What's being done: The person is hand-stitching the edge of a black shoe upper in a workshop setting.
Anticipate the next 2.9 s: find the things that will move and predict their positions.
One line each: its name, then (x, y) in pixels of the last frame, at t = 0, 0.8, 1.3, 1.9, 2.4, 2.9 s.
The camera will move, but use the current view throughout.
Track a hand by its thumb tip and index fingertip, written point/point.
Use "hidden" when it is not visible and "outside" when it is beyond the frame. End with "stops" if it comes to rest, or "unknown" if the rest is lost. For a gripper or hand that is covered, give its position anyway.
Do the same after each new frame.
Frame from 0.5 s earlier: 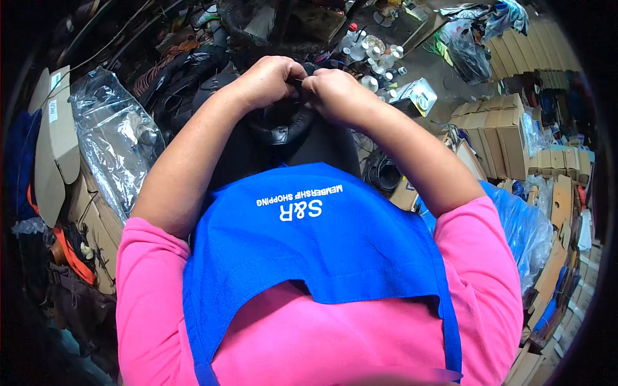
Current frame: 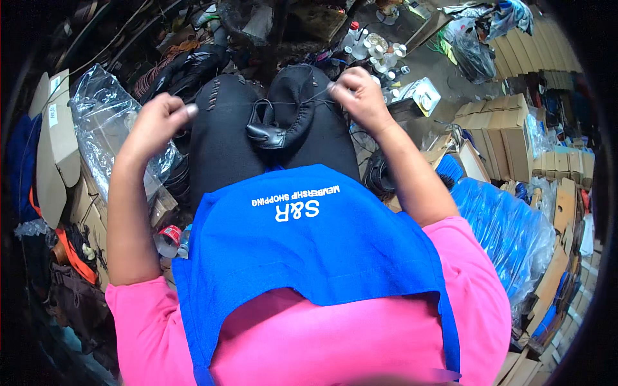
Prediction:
black shoe upper: (288, 122) (288, 122) (298, 126) (300, 131) (290, 129) (295, 117)
thin black stitching thread: (282, 102) (298, 104) (285, 108) (285, 108) (285, 108) (279, 105)
left hand: (194, 110)/(183, 115) (259, 112)/(252, 95) (287, 151)/(283, 134) (311, 105)/(308, 83) (304, 102)/(301, 82) (276, 149)/(274, 127)
right hand: (329, 89)/(340, 91) (355, 98)/(351, 63) (305, 103)/(317, 92) (331, 131)/(341, 128) (341, 131)/(359, 137) (309, 81)/(314, 71)

